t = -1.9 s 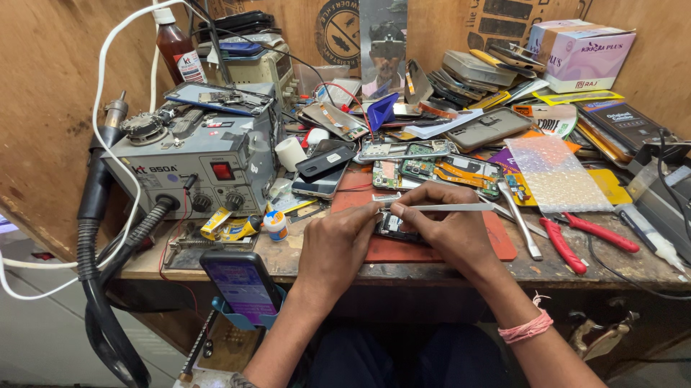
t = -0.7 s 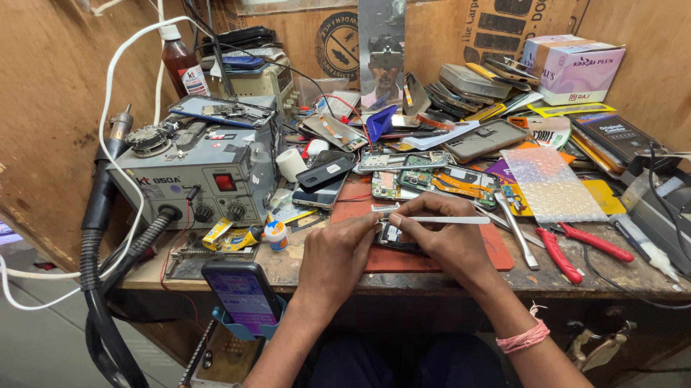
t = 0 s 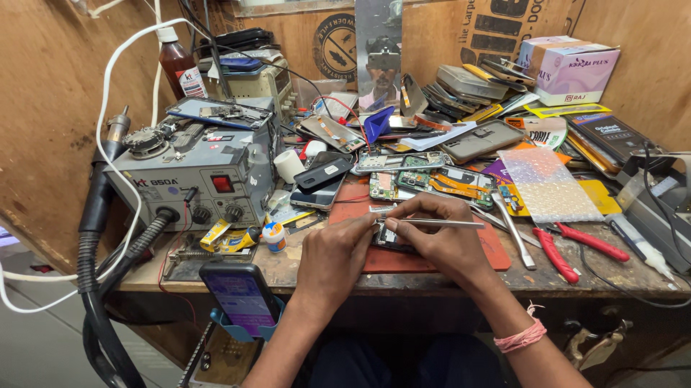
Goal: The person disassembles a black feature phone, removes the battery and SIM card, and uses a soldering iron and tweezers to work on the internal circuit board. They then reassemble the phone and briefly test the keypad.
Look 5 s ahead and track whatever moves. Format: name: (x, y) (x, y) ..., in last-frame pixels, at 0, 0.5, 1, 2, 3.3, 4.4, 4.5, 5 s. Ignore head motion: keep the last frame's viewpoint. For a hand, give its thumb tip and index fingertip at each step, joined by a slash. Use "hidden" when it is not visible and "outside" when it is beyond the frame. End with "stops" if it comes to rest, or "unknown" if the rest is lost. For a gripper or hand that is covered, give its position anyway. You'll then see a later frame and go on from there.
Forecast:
metal tweezers: (436, 222) (436, 219) (437, 217) (436, 208) stops

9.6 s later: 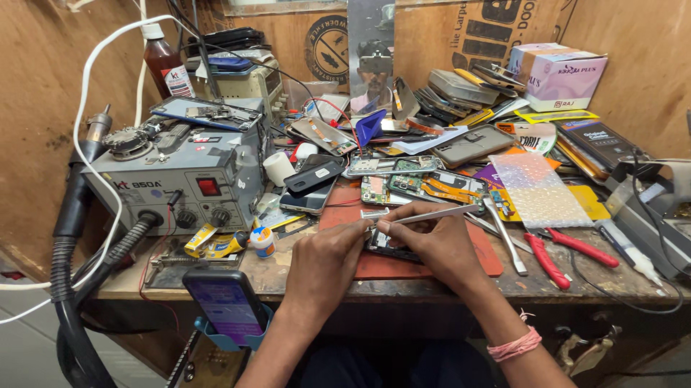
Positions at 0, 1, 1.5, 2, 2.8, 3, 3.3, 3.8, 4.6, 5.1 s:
black feature phone: (391, 244) (392, 244) (392, 245) (392, 246) (400, 244) (400, 246) (400, 246) (399, 244) (424, 206) (415, 211)
metal tweezers: (430, 216) (432, 216) (432, 215) (432, 216) (482, 175) (454, 172) (433, 207) hidden hidden hidden
left hand: (364, 236)/(367, 221) (364, 235)/(367, 221) (365, 235)/(367, 223) (364, 236)/(367, 220) (360, 234)/(363, 219) (361, 234)/(362, 218) (360, 234)/(361, 217) (352, 225)/(351, 211) (341, 212)/(334, 182) (358, 221)/(355, 209)
right hand: (383, 225)/(385, 223) (384, 227)/(385, 222) (384, 227)/(385, 222) (383, 227)/(383, 223) (461, 173)/(440, 194) (439, 189)/(430, 197) (451, 214)/(453, 194) (399, 265)/(413, 232) (422, 192)/(421, 191) (404, 196)/(399, 198)

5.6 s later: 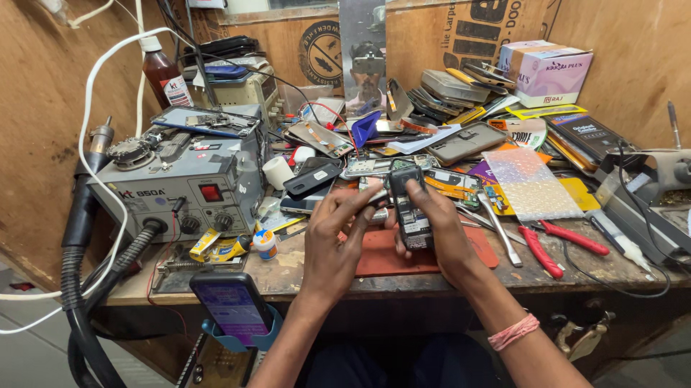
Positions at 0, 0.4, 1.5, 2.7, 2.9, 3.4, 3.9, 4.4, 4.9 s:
black feature phone: (411, 208) (405, 211) (399, 212) (403, 216) (404, 217) (406, 218) (404, 213) (401, 203) (379, 211)
black phone battery: (376, 197) (396, 211) (401, 220) (407, 224) (408, 225) (410, 228) (405, 223) hidden hidden
left hand: (371, 210)/(377, 185) (379, 213)/(377, 196) (401, 235)/(393, 199) (406, 240)/(395, 205) (407, 240)/(397, 206) (407, 243)/(400, 209) (383, 222)/(365, 235) (350, 229)/(348, 246) (376, 216)/(364, 203)
right hand: (417, 183)/(395, 200) (426, 180)/(390, 207) (414, 191)/(393, 218) (417, 207)/(401, 197) (417, 204)/(399, 198) (411, 208)/(397, 211) (402, 197)/(390, 213) (405, 204)/(390, 186) (389, 218)/(377, 198)

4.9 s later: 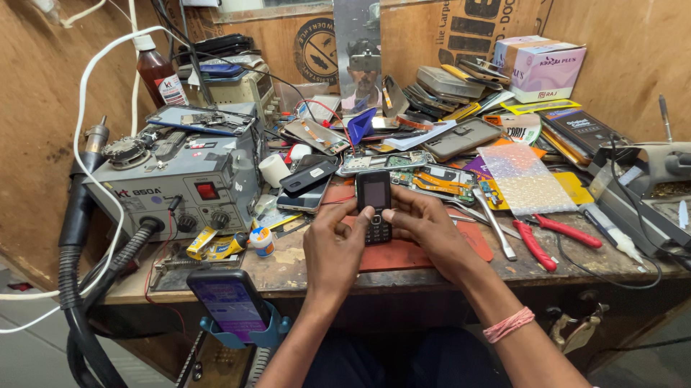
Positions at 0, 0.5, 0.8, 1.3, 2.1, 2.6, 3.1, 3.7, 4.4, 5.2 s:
black feature phone: (375, 207) (365, 203) (366, 206) (385, 195) (384, 194) (383, 194) (381, 197) (384, 196) stops
black phone back cover: (309, 176) (309, 176) (309, 176) (309, 176) (309, 176) (309, 176) (309, 176) (309, 176) (311, 170) (337, 162)
left hand: (371, 212)/(359, 199) (360, 209)/(357, 197) (362, 206)/(363, 195) (372, 213)/(364, 194) (371, 217)/(364, 199) (368, 219)/(365, 201) (367, 219)/(362, 203) (361, 223)/(364, 214) (322, 186)/(308, 181) (335, 172)/(331, 167)
right hand: (385, 214)/(372, 194) (382, 218)/(369, 207) (382, 220)/(370, 207) (396, 209)/(386, 194) (394, 208)/(386, 192) (393, 209)/(386, 193) (393, 211)/(383, 196) (395, 209)/(385, 195) stops

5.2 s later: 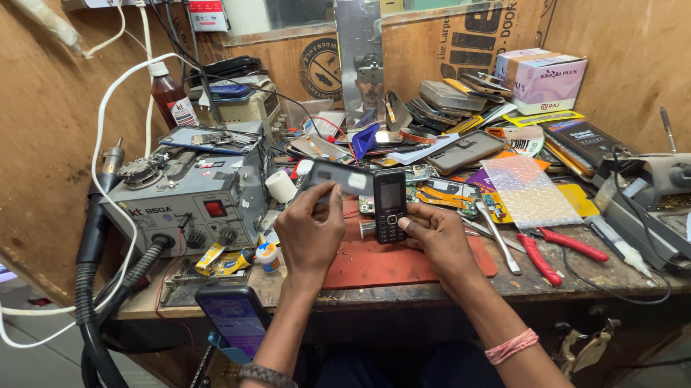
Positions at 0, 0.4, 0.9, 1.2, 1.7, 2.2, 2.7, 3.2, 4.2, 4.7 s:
black phone back cover: (339, 180) (357, 202) (363, 202) (359, 202) (367, 197) (375, 204) (381, 218) (396, 222) (386, 217) (389, 220)
left hand: (337, 189)/(334, 184) (351, 201)/(326, 183) (363, 207)/(356, 190) (362, 206)/(361, 189) (374, 218)/(368, 194) (380, 224)/(373, 199) (374, 217)/(367, 179) (377, 218)/(374, 197) (362, 209)/(361, 198) (361, 207)/(362, 192)
right hand: (400, 220)/(391, 211) (401, 221)/(391, 211) (398, 222)/(389, 205) (397, 222)/(387, 204) (399, 218)/(389, 199) (379, 243)/(379, 207) (400, 231)/(377, 211) (390, 225)/(385, 206) (398, 216)/(393, 199) (405, 208)/(398, 204)

